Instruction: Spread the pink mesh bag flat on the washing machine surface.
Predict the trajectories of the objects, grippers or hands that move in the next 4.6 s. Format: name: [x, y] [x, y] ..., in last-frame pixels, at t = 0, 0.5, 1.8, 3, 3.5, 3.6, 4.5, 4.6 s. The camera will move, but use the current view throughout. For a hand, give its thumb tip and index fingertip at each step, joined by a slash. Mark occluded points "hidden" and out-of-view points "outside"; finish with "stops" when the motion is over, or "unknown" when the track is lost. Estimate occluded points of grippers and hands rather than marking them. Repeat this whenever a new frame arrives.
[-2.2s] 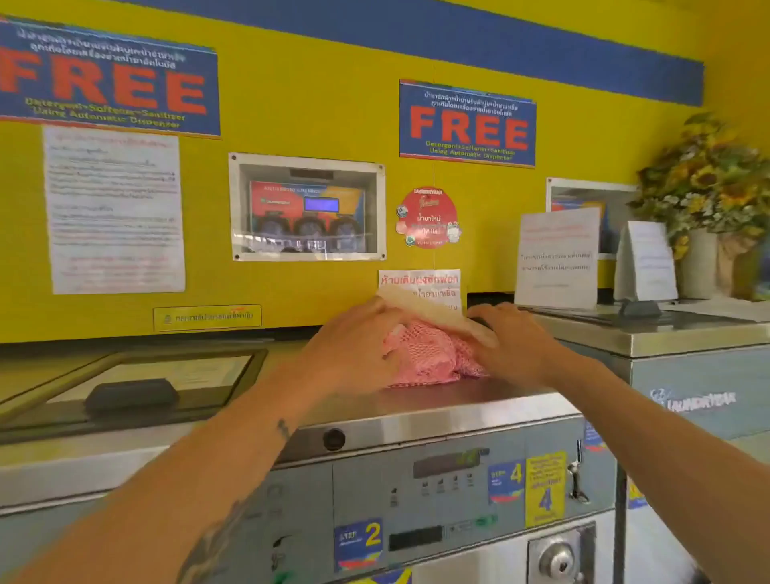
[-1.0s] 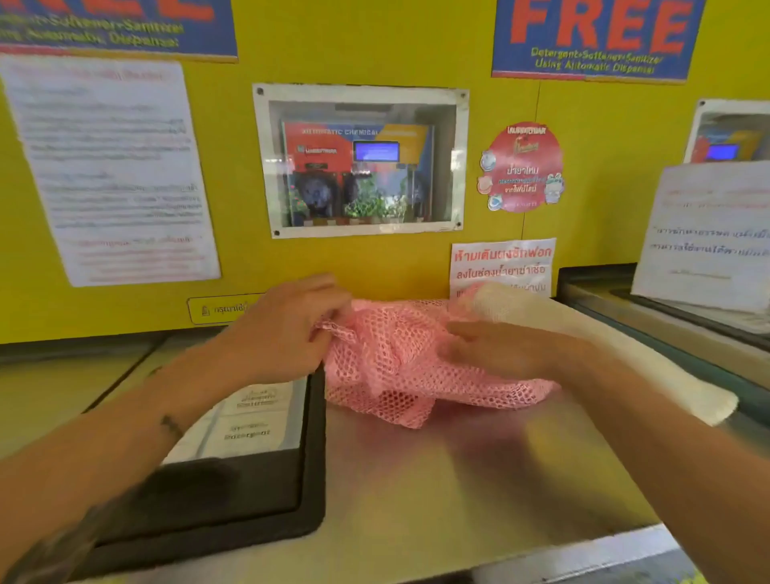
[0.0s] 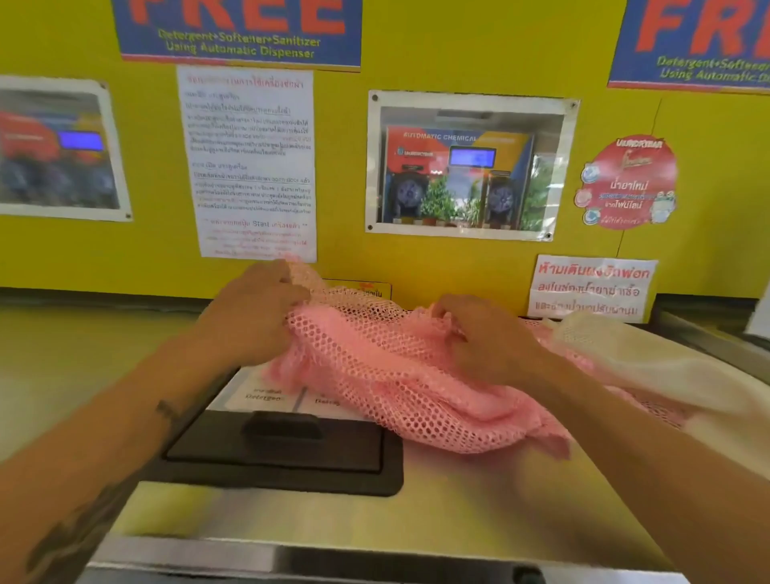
pink mesh laundry bag: [391, 379] [387, 412] [354, 374] [310, 383] [328, 386] [330, 379] [313, 438] [320, 426]
left hand: [282, 329]/[308, 310] [361, 389]/[377, 338] [358, 345]/[362, 325] [251, 290]/[270, 290] [305, 338]/[321, 338] [304, 327]/[306, 335] [301, 347]/[310, 337] [296, 359]/[298, 349]
right hand: [451, 334]/[431, 310] [415, 367]/[391, 340] [415, 355]/[388, 322] [364, 370]/[370, 372] [378, 353]/[367, 350] [391, 339]/[382, 336] [346, 408]/[327, 376] [371, 387]/[340, 358]

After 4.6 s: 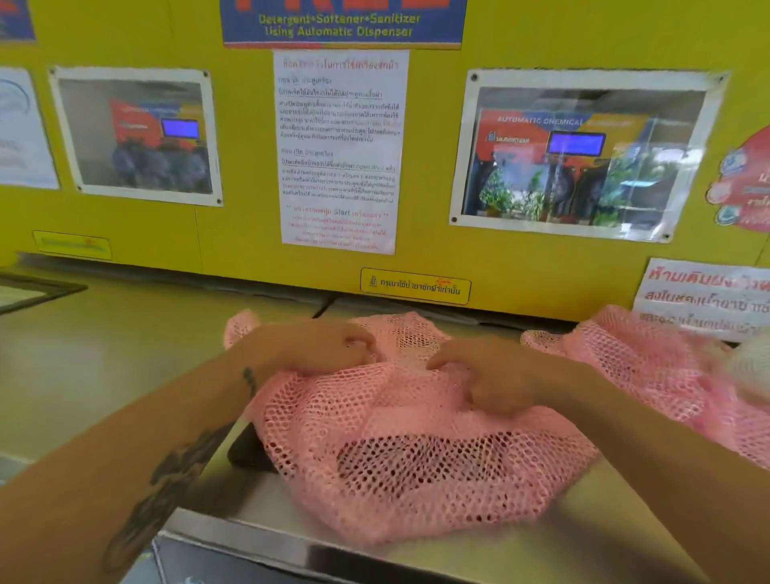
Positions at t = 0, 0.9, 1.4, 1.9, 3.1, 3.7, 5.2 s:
pink mesh laundry bag: [403, 427] [354, 386] [342, 407] [339, 394] [334, 421] [347, 437] [333, 440]
left hand: [381, 355]/[379, 344] [348, 354]/[328, 333] [398, 383]/[397, 354] [365, 364]/[381, 350] [366, 349]/[381, 339] [414, 386]/[397, 349] [305, 349]/[284, 329]
right hand: [460, 392]/[425, 357] [470, 394]/[466, 361] [458, 395]/[457, 360] [414, 426]/[407, 411] [434, 423]/[421, 370] [474, 372]/[481, 363] [449, 367]/[456, 343]

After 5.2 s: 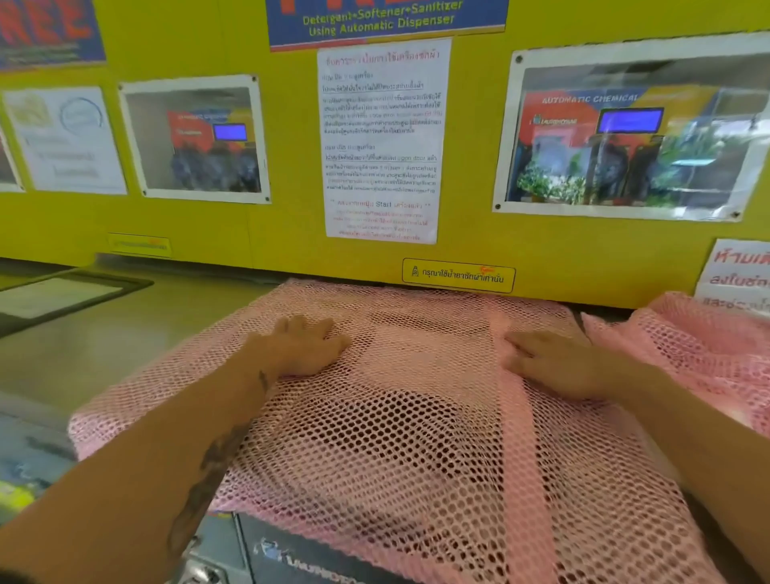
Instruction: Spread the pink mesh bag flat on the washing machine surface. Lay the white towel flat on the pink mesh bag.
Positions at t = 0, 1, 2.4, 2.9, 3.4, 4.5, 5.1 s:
pink mesh laundry bag: [385, 421] [385, 487] stops
pink mesh laundry bag: [692, 349] outside [762, 360] [628, 369] [522, 401] [439, 345] [380, 398]
left hand: [354, 336]/[331, 319] [633, 454]/[601, 392] [522, 228]/[524, 232] [385, 258]/[394, 265] [435, 357]/[424, 359] [332, 256]/[355, 246] [229, 375]/[248, 352]
right hand: [497, 353]/[502, 331] [700, 400]/[704, 406] [658, 347]/[622, 315] [583, 299]/[565, 305] [522, 341]/[514, 357] [435, 228]/[424, 222] [379, 306]/[376, 305]

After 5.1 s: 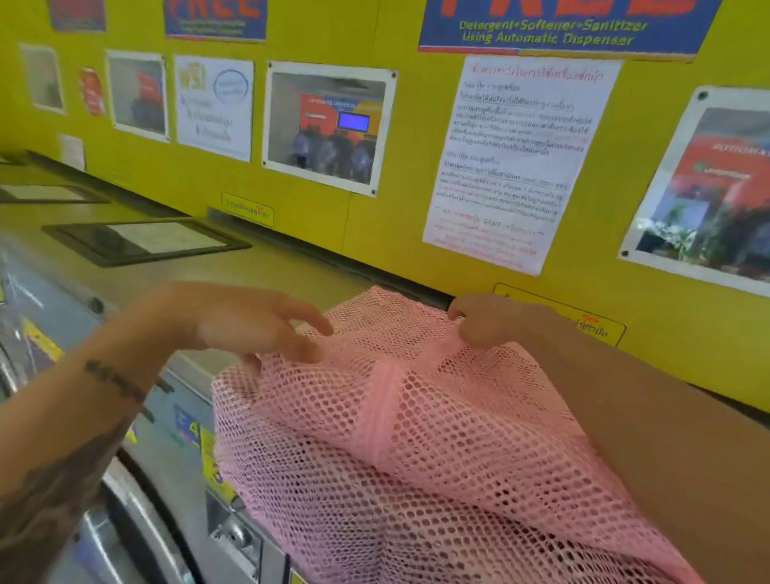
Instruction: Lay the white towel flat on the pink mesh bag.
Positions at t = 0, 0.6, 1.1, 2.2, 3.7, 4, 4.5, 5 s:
pink mesh laundry bag: [457, 427] [418, 419] [422, 454] [410, 425] [560, 472] [560, 472] [540, 479] [573, 560]
left hand: [320, 361]/[338, 341] [265, 308]/[301, 258] [230, 430]/[222, 403] [344, 336]/[335, 334] [513, 428]/[531, 424] outside outside outside
right hand: [466, 328]/[461, 325] [462, 335]/[461, 334] [448, 326]/[457, 328] [434, 291]/[434, 289] [564, 378]/[536, 352] outside outside outside

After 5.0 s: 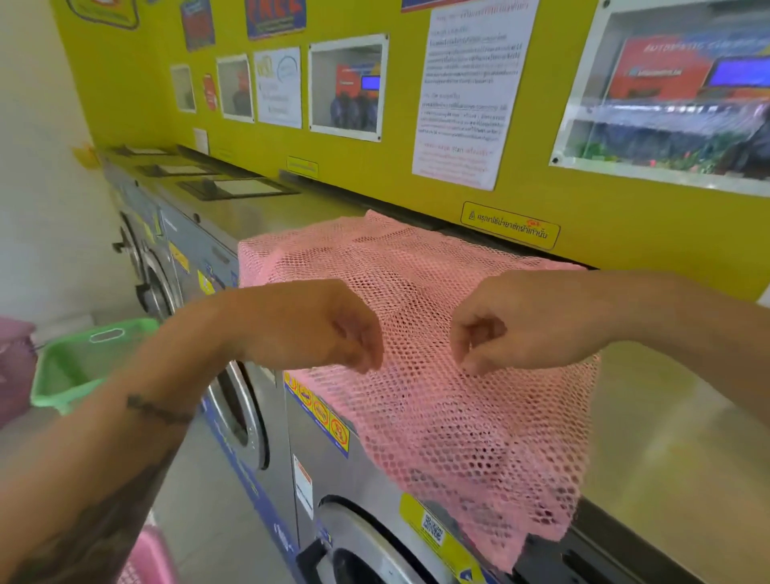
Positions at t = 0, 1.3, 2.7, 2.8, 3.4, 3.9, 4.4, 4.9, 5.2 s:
pink mesh laundry bag: [415, 337] [427, 332] [469, 323] [466, 320] [455, 302] [451, 309] [433, 304] [433, 304] [426, 320]
left hand: [369, 355]/[382, 362] [474, 261]/[478, 265] [515, 269]/[539, 258] [510, 261]/[535, 253] [479, 228]/[490, 233] [481, 253]/[480, 258] [551, 287]/[553, 293] [646, 366]/[615, 346] [619, 395]/[576, 351]
right hand: [456, 368]/[455, 364] [599, 287]/[593, 286] [621, 300]/[637, 317] [619, 296]/[633, 307] [620, 274]/[630, 277] [607, 297]/[593, 291] [627, 285]/[601, 277] [710, 291]/[665, 277] [639, 325]/[596, 295]

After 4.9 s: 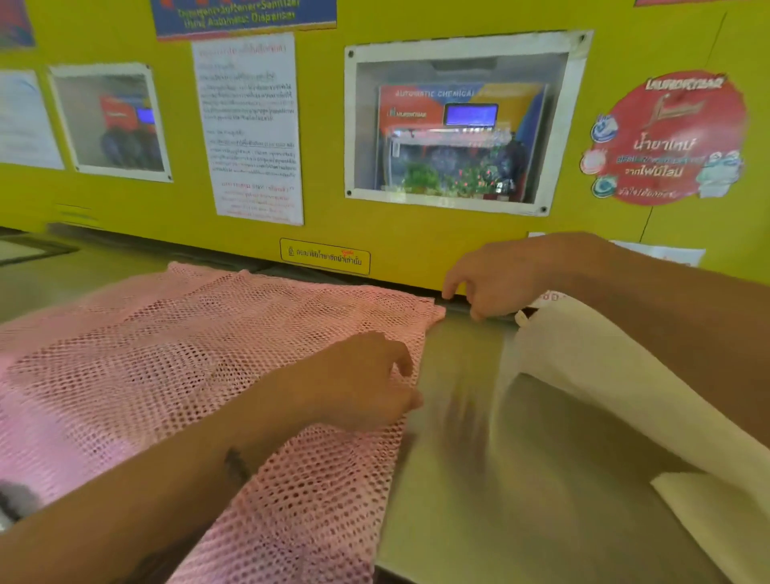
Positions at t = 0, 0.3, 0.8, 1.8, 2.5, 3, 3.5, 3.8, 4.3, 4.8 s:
pink mesh laundry bag: [229, 379] [221, 400] [188, 389] [82, 349] [90, 366] [67, 355] [99, 312] stops
white towel: [656, 403] [656, 403] [656, 403] [656, 403] [656, 403] [656, 403] [656, 403] [720, 463] [655, 417] [502, 396]
left hand: [432, 390]/[413, 371] [419, 422]/[385, 384] [338, 377]/[363, 343] outside [107, 325]/[121, 302] [128, 296]/[145, 290] [350, 260]/[365, 257] [493, 305]/[514, 306] [484, 354]/[477, 302] [375, 307]/[371, 298]
right hand: [470, 302]/[443, 294] [432, 342]/[399, 319] [398, 343]/[378, 327] [165, 217]/[154, 223] [157, 296]/[183, 298] [209, 284]/[219, 263] [431, 281]/[411, 244] [587, 378]/[564, 298] [531, 313]/[510, 268] [430, 281]/[417, 305]

